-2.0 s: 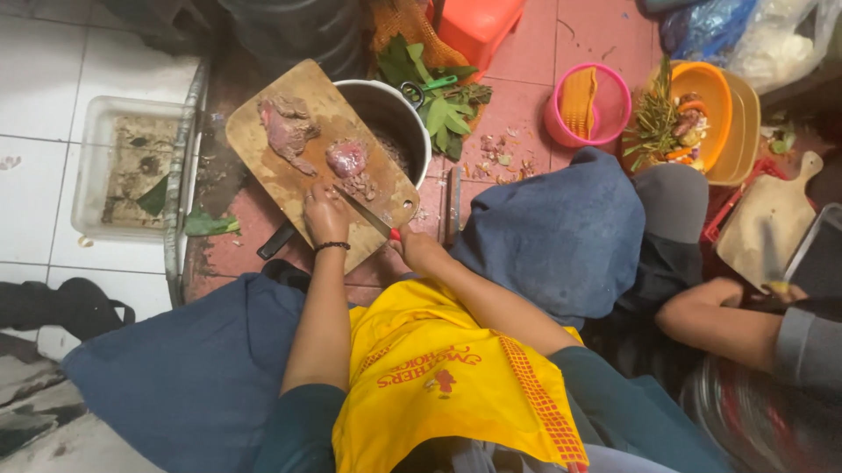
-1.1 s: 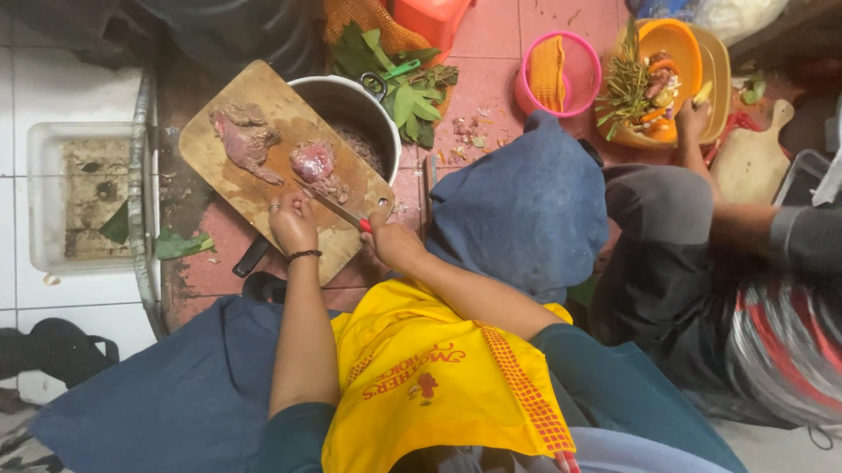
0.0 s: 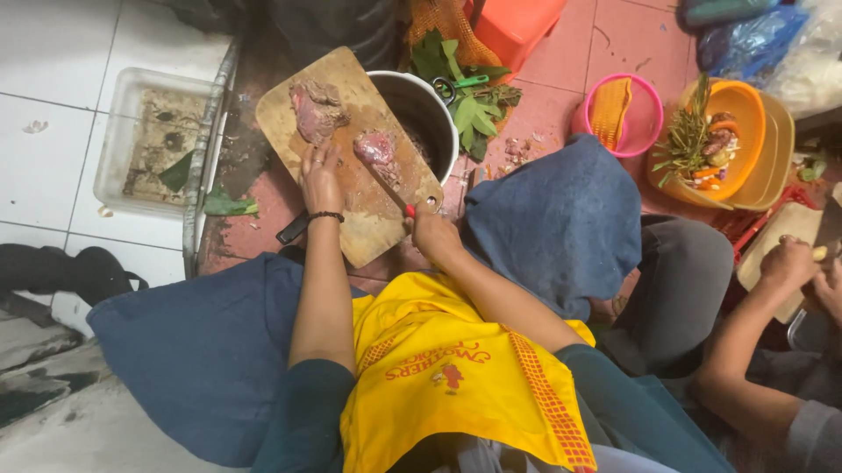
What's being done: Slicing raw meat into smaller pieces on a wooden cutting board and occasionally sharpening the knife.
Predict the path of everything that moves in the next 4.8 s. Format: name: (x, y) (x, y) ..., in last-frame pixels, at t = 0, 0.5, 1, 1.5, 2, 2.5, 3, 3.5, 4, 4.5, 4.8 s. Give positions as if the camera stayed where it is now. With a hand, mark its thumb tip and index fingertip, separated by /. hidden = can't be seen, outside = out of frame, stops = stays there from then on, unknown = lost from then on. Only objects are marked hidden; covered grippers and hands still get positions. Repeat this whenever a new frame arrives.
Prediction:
thin strip of meat: (322, 146) (350, 175) (357, 173) (359, 174) (356, 175) (354, 175) (364, 185) (362, 176) (359, 180) (356, 178) (359, 170)
left hand: (336, 165)/(338, 153) (355, 185)/(353, 177) (360, 183)/(357, 181) (361, 180)/(358, 179) (356, 179)/(350, 177) (355, 183)/(347, 181) (356, 189)/(360, 175) (360, 188)/(356, 185) (361, 186)/(352, 185) (361, 189)/(356, 184) (360, 180)/(355, 180)

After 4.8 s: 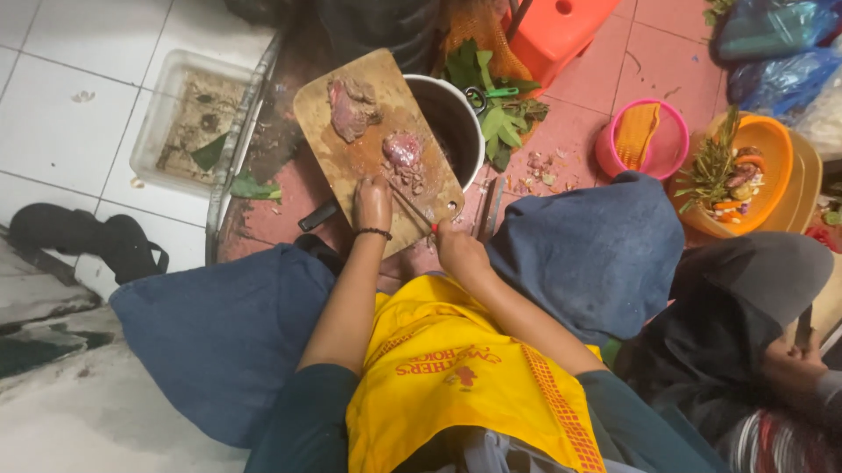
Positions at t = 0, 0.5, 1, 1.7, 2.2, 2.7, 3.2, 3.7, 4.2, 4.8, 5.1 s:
right hand: (440, 237)/(447, 231) (439, 242)/(443, 239) (436, 241)/(447, 238) (426, 244)/(438, 241) (428, 241)/(439, 241) (432, 237)/(442, 237) (431, 240)/(440, 237) (428, 246)/(437, 244) (431, 242)/(440, 243) (436, 245)/(444, 241) (441, 247)/(449, 243)

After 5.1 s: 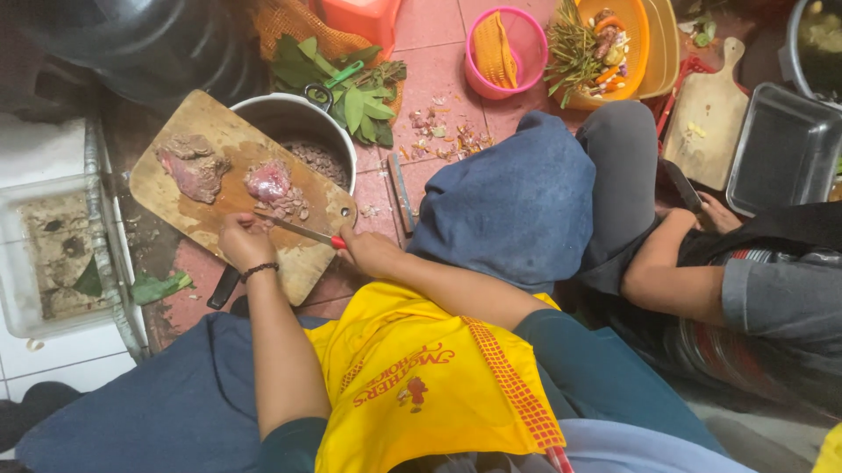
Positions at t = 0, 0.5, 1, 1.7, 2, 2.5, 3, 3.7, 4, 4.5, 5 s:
red-handled knife: (311, 233) (302, 231) (296, 239) (299, 245) (298, 232) (289, 213) (289, 213) (284, 227) (289, 225) (277, 211) (297, 218)
rounded pink chunk of meat: (268, 181) (268, 181) (268, 181) (273, 182) (246, 185) (273, 224) (275, 219) (273, 228) (274, 227) stops
left hand: (256, 226)/(251, 221) (238, 217)/(215, 208) (231, 227)/(208, 222) (276, 191)/(249, 174) (257, 196)/(240, 183) (255, 238)/(245, 227) (267, 226)/(241, 214) (267, 219)/(257, 219) (263, 217)/(255, 217) stops
right hand: (341, 252)/(349, 242) (339, 250)/(337, 239) (335, 258)/(336, 247) (328, 262)/(332, 252) (331, 253)/(337, 241) (323, 234)/(331, 227) (322, 238)/(331, 230) (317, 244)/(320, 237) (325, 244)/(328, 239) (311, 227)/(314, 212) (325, 237)/(332, 223)

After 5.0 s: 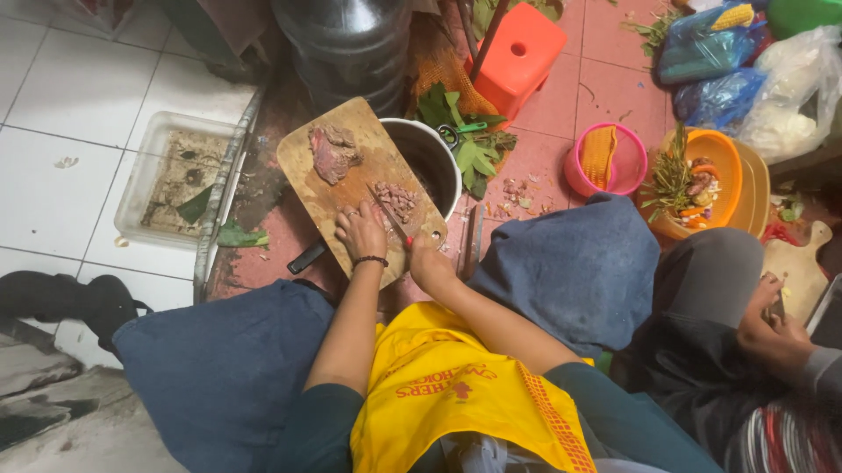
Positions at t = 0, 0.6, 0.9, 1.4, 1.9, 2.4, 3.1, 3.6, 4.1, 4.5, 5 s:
left hand: (377, 209)/(366, 208) (379, 212)/(370, 208) (382, 223)/(376, 217) (380, 222)/(381, 220) (384, 228)/(381, 220) (386, 228)/(380, 221) (389, 230)/(380, 221) stops

